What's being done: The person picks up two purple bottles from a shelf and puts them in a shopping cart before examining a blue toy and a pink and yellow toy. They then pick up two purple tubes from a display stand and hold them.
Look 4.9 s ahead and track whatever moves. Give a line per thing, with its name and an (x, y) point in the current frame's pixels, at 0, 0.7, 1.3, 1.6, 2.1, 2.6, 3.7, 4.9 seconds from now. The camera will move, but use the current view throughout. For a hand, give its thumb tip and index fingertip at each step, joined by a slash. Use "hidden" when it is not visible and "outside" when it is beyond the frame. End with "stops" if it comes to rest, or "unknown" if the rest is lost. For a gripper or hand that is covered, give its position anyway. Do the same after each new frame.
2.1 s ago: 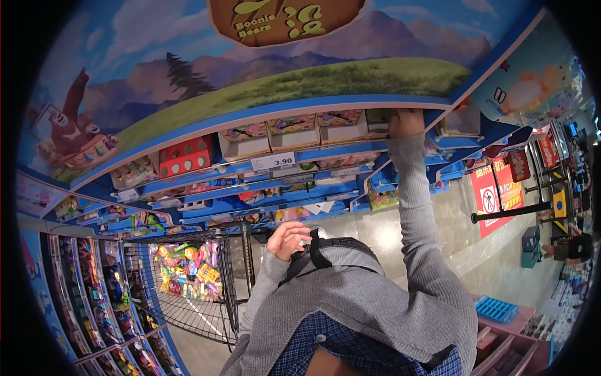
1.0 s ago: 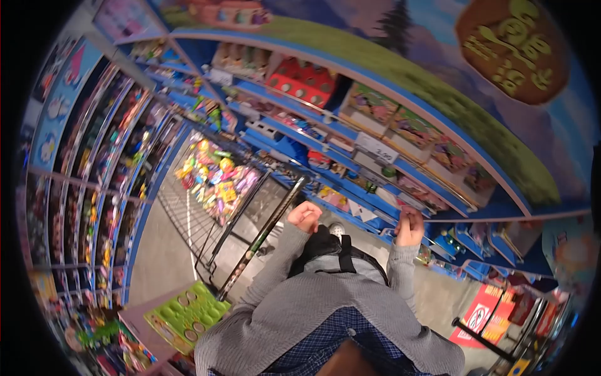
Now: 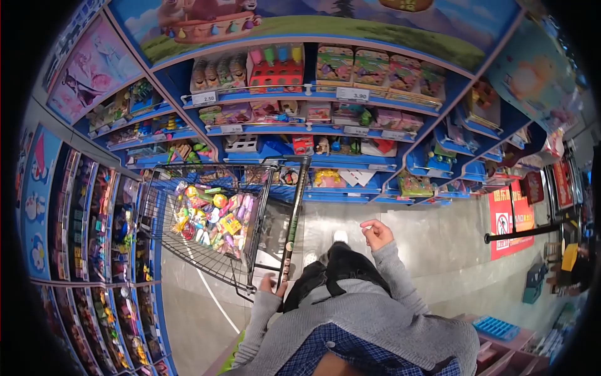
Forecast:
black wire shopping cart: (218, 222) (232, 244) (260, 246) (260, 235) (251, 217) (254, 210) (272, 203) (262, 215)
pink candy tube: hidden hidden hidden hidden hidden hidden (288, 201) (267, 216)
purple candy tube: hidden hidden hidden hidden hidden hidden (294, 203) (275, 212)
left hand: (286, 284)/(274, 276) (306, 294)/(294, 282) (343, 286)/(331, 276) (289, 282)/(284, 277) (261, 249)/(261, 248) (265, 233)/(262, 233) (294, 210)/(277, 203) (273, 229)/(277, 226)
right hand: (365, 230)/(363, 227) (389, 300)/(388, 296) (347, 294)/(352, 280) (353, 288)/(361, 277) (359, 288)/(367, 284) stops

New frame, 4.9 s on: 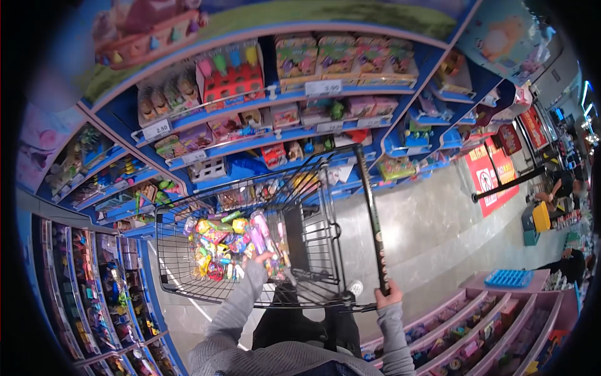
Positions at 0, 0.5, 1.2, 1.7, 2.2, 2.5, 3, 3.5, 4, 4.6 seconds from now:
black wire shopping cart: (254, 243) (268, 250) (268, 250) (275, 235) (302, 232) (354, 230) (421, 205) (439, 184) (476, 165) (507, 147)
pink candy tube: (260, 243) (434, 308) hidden hidden hidden hidden hidden hidden hidden hidden
purple candy tube: (268, 237) (424, 315) (459, 281) (492, 225) (508, 214) (519, 209) (520, 184) (520, 154) (520, 139) (518, 129)
purple candy tube: hidden hidden (465, 274) (497, 226) (512, 218) (522, 212) (523, 186) (522, 155) (522, 138) (519, 128)
left hand: (271, 255)/(274, 250) (425, 333)/(426, 314) (456, 273)/(448, 277) (375, 214)/(355, 217) (382, 221)/(375, 220) (419, 216)/(413, 218) (465, 210)/(456, 212) (470, 198)/(461, 195) (492, 183)/(487, 180) (510, 165)/(508, 163)
right hand: (377, 290)/(384, 283) (460, 312)/(463, 276) (463, 269)/(463, 246) (501, 216)/(491, 211) (516, 208)/(507, 205) (524, 202)/(516, 200) (524, 178)/(517, 174) (523, 148)/(515, 144) (522, 132)/(515, 131) (518, 121)/(512, 123)

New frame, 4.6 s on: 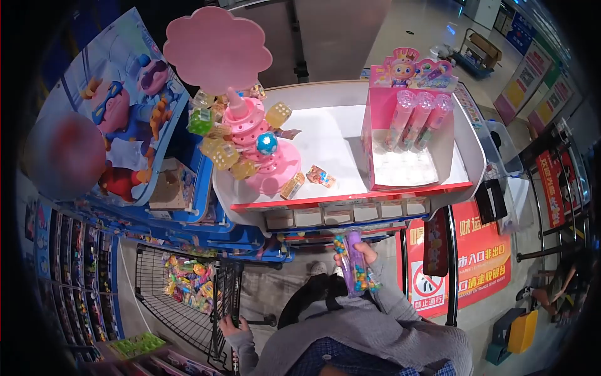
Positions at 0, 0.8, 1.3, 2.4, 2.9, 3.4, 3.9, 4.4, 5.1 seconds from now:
pink candy tube: hidden (346, 271) (367, 243) (416, 135) (395, 132) (395, 128) (394, 125) (393, 126) (398, 121)
purple candy tube: (346, 266) (335, 268) (326, 269) (316, 274) (314, 275) (313, 275) (314, 277) (314, 276) (329, 270)
purple candy tube: (360, 260) (337, 249) (315, 249) (306, 259) (303, 260) (300, 261) (301, 262) (302, 261) (312, 258)
left hand: (238, 320)/(229, 316) (345, 267)/(342, 233) (323, 269)/(333, 233) (312, 277)/(323, 244) (309, 278)/(318, 245) (309, 277)/(316, 246) (309, 277)/(316, 246) (308, 277)/(321, 248) (316, 274)/(342, 259)
right hand: (358, 244)/(338, 246) (346, 234)/(351, 209) (385, 211)/(381, 197) (421, 124)/(434, 115) (390, 119)/(401, 111) (387, 115)/(397, 107) (384, 107)/(391, 93) (387, 113)/(392, 98) (342, 244)/(338, 226)

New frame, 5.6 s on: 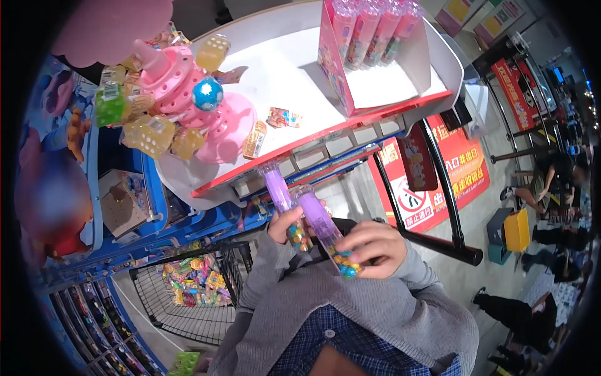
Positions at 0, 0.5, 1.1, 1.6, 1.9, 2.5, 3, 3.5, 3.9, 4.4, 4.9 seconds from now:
purple candy tube: (328, 233) (333, 225) (414, 74) (403, 55) (378, 51) (357, 52) stops
purple candy tube: (285, 207) (290, 206) (318, 194) (355, 197) (359, 203) (349, 203) (349, 203) (383, 182) (388, 169) (413, 55) (396, 50)
left hand: (297, 209)/(309, 190) (317, 212)/(306, 184) (342, 201)/(332, 176) (378, 197)/(364, 178) (382, 200)/(367, 183) (372, 203)/(359, 184) (372, 205)/(361, 186) (399, 195)/(394, 180) (381, 181)/(384, 162) (376, 189)/(383, 179) (371, 194)/(378, 183)
right hand: (357, 267)/(354, 256) (336, 238)/(336, 204) (435, 60)/(409, 50) (417, 41)/(399, 32) (394, 49)/(381, 32) (373, 46)/(364, 34) (388, 53)/(379, 37) (387, 163)/(370, 135) (386, 143)/(380, 122) (420, 48)/(427, 31) (394, 41)/(399, 20)

